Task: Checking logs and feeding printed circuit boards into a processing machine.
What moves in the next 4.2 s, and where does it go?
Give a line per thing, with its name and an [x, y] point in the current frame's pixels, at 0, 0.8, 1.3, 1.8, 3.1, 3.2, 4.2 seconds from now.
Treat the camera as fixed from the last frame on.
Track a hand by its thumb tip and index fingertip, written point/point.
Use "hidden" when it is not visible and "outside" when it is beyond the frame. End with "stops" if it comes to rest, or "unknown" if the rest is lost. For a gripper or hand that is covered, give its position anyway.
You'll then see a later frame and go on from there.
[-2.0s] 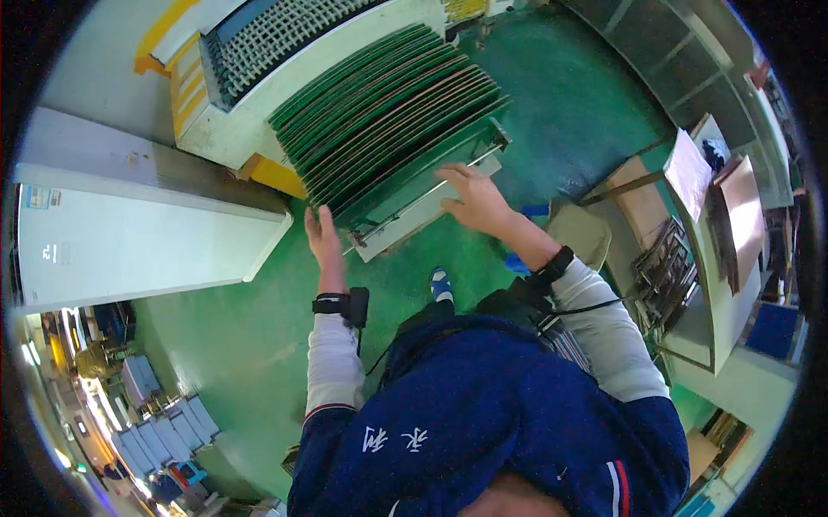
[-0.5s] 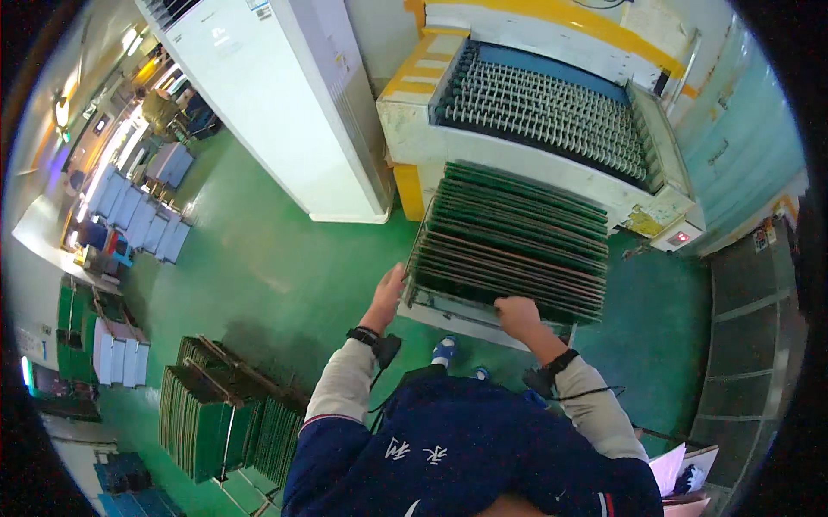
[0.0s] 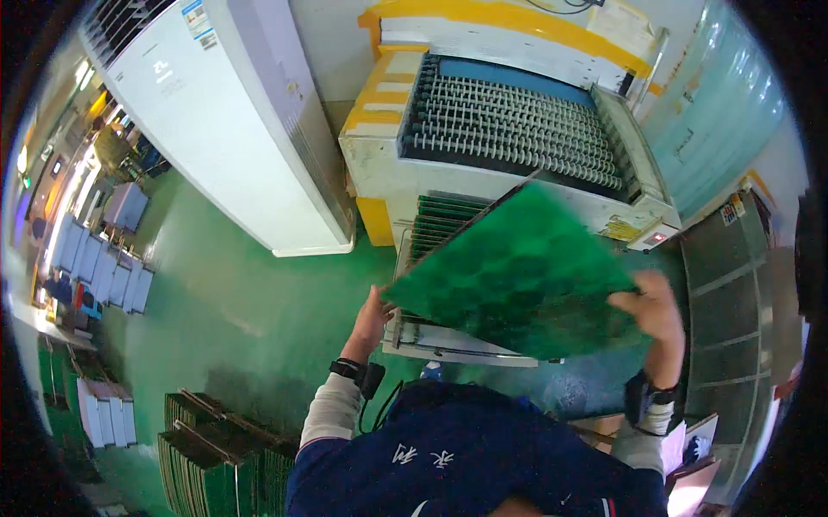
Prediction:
green circuit board panel: [524, 278] [543, 147] [556, 122] stops
stack of pink and white log sheets: [673, 447] [673, 447] [673, 447] [673, 447] [662, 460] [662, 459] [687, 471]
left hand: [373, 289]/[390, 287] [414, 292]/[396, 287] [408, 294]/[391, 287] [399, 286]/[390, 283] [393, 248]/[376, 245] [397, 244]/[382, 238] [683, 417]/[701, 400]
right hand: [612, 302]/[614, 284] [569, 182]/[565, 183] [541, 172]/[530, 179] [557, 200]/[545, 205] [632, 461]/[629, 456] [630, 460]/[628, 456] [653, 506]/[661, 496]

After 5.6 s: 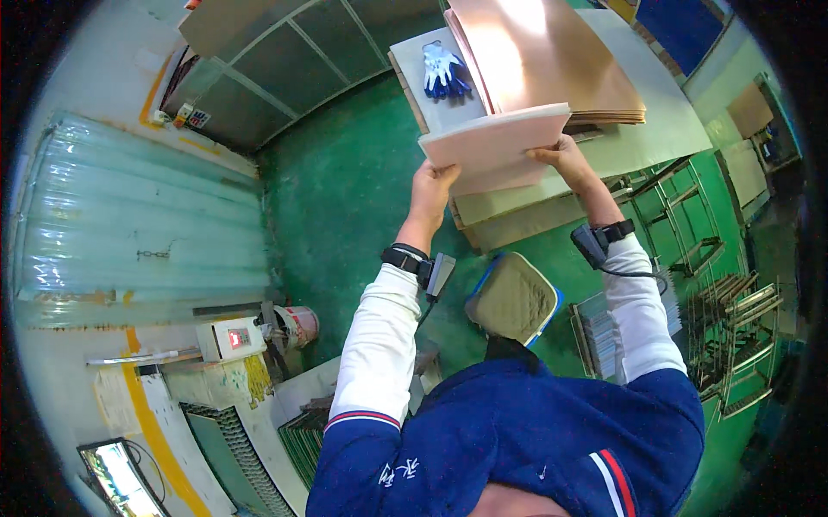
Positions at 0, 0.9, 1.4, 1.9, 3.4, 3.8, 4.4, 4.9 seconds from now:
stack of pink and white log sheets: [495, 150] [474, 160] [330, 290] [250, 475] [268, 487] [265, 493] [259, 491] [258, 490]
left hand: [457, 166]/[454, 151] [455, 188]/[459, 181] [352, 283]/[356, 263] [295, 424]/[292, 402] [277, 450]/[278, 433] [276, 450]/[279, 428] [272, 452]/[282, 425] [275, 443]/[279, 426]
right hand: [528, 153]/[524, 142] [520, 171]/[517, 167] [426, 229]/[421, 215] [317, 357]/[308, 339] [332, 356]/[318, 367] [333, 364]/[319, 374] [336, 365]/[322, 375] [325, 368]/[313, 378]

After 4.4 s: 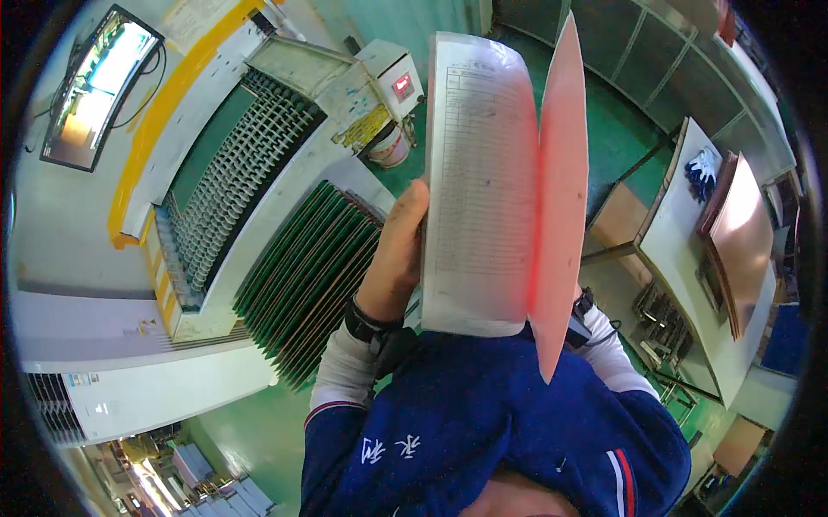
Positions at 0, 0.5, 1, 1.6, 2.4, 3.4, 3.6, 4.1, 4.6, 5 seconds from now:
stack of pink and white log sheets: [507, 191] [522, 194] [538, 200] [531, 194] [552, 194] [555, 204] [557, 210] [550, 213] [549, 195] [600, 202]
left hand: [417, 179]/[458, 176] [477, 178]/[498, 174] [448, 164]/[480, 160] [432, 165]/[468, 156] [503, 167]/[529, 180] [501, 171]/[517, 171] [481, 163]/[496, 165] [466, 166]/[478, 173] [461, 152]/[484, 154] [556, 185]/[556, 174]
right hand: [522, 202]/[497, 192] [525, 193]/[496, 185] [540, 204]/[514, 194] [547, 207]/[522, 197] [547, 209]/[524, 198] [544, 209]/[522, 200] [545, 211]/[523, 201] [546, 208]/[525, 198] [566, 195]/[552, 186] [625, 223]/[620, 215]

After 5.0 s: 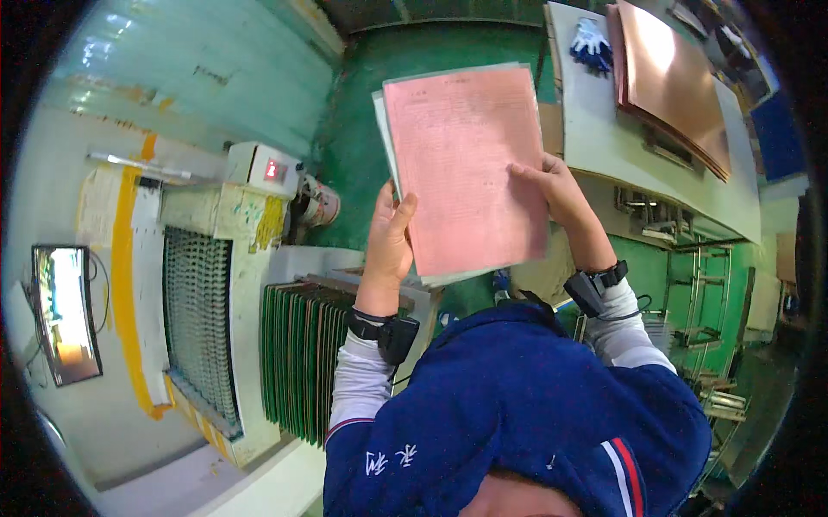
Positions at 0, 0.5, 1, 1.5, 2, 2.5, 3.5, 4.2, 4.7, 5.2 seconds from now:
stack of pink and white log sheets: [466, 173] [540, 180] [555, 192] [587, 154] [591, 130] [591, 124] hidden hidden hidden hidden
green circuit board panel: hidden hidden hidden hidden hidden [355, 375] [355, 375] [355, 380] [348, 396] [232, 323]
left hand: [409, 193]/[412, 177] [482, 183]/[488, 167] [515, 174]/[526, 157] [464, 167]/[462, 148] [411, 229]/[409, 216] [371, 296]/[367, 289] [347, 441]/[339, 451] [338, 428]/[342, 435] [347, 466]/[352, 454] [343, 442]/[351, 434]
right hand: [513, 169]/[507, 161] [599, 169]/[588, 157] [590, 206]/[582, 201] [605, 190]/[600, 188] [610, 164]/[605, 164] [605, 179]/[604, 190] [363, 386]/[353, 383] [373, 390]/[359, 387] [351, 395]/[346, 389] [209, 295]/[201, 287]

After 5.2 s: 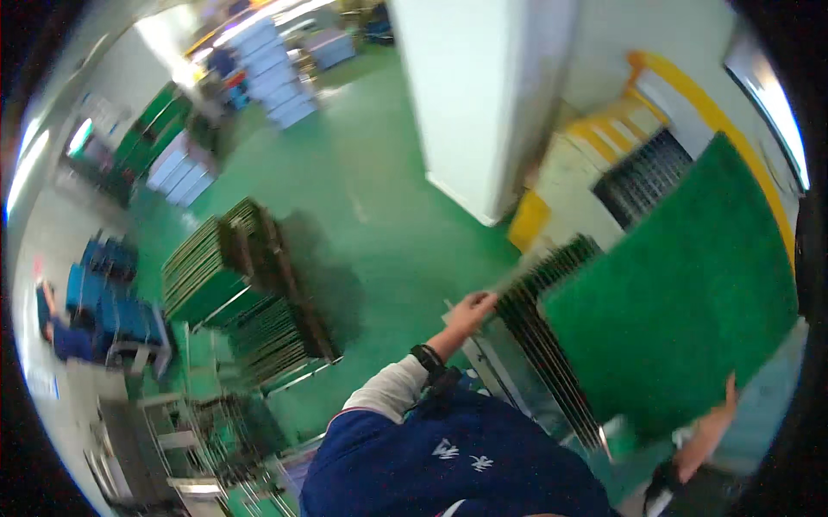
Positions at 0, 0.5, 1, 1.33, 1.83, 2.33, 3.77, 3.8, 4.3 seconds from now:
green circuit board panel: [673, 310] [711, 267] [721, 225] stops
green circuit board panel: hidden hidden hidden hidden [619, 290] [608, 289] [732, 256] [727, 261] [672, 283]
right hand: [711, 373]/[718, 354] [701, 304]/[699, 303] [703, 257]/[695, 255] [703, 238]/[695, 238] [612, 288]/[617, 272] [606, 284]/[613, 296] [740, 350]/[748, 340] [729, 360]/[736, 349] [664, 340]/[659, 338]

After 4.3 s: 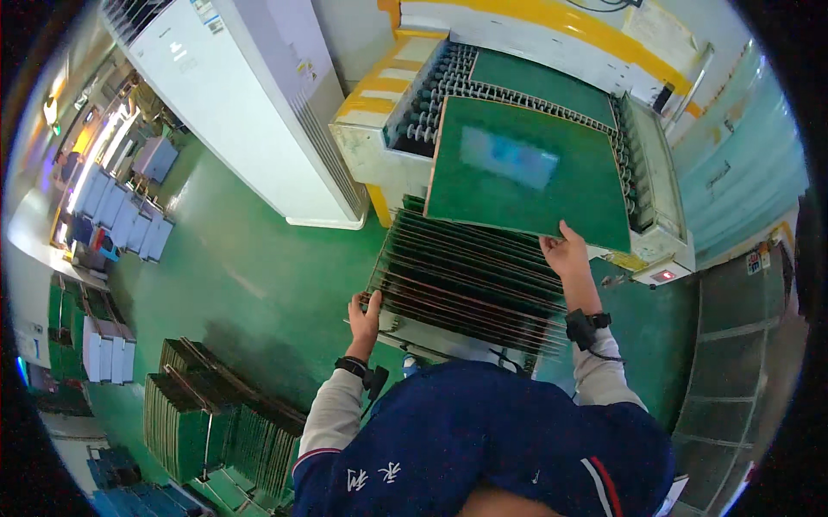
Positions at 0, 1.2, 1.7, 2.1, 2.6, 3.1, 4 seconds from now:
green circuit board panel: [528, 171] [543, 142] [533, 135] stops
left hand: [378, 293]/[364, 294] [368, 298]/[365, 301] [369, 298]/[367, 301] [372, 299]/[368, 301] [385, 275]/[359, 274] [398, 259]/[382, 269] [403, 256]/[386, 266]
right hand: [563, 221]/[558, 222] [547, 198]/[535, 207] [491, 215]/[498, 211] [480, 218]/[494, 226] [483, 211]/[496, 219] [490, 206]/[508, 211] [493, 206]/[512, 209]

